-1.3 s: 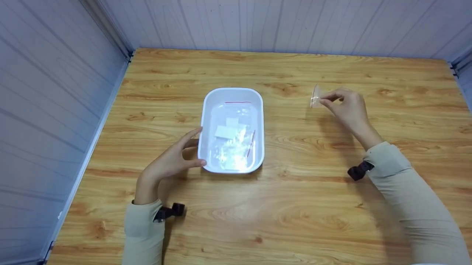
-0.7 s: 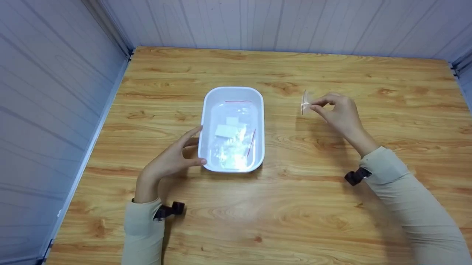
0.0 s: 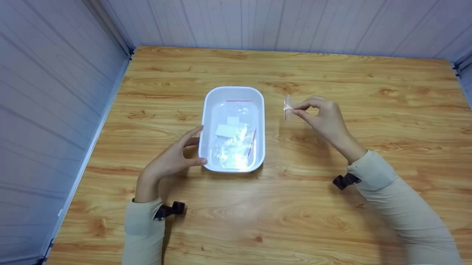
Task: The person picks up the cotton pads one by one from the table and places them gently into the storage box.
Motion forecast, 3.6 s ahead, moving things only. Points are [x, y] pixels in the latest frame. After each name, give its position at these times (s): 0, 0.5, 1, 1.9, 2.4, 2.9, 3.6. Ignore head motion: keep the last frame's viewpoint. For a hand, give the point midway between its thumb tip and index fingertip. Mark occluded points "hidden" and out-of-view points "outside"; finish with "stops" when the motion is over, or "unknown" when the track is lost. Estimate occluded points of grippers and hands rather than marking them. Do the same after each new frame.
cotton pad in a clear zip bag: [288, 107] [274, 111] [260, 115] [236, 123] [228, 130] [226, 136] [222, 146]
right hand: [291, 109] [277, 112] [263, 116] [238, 124] [229, 131] [227, 137] [230, 137]

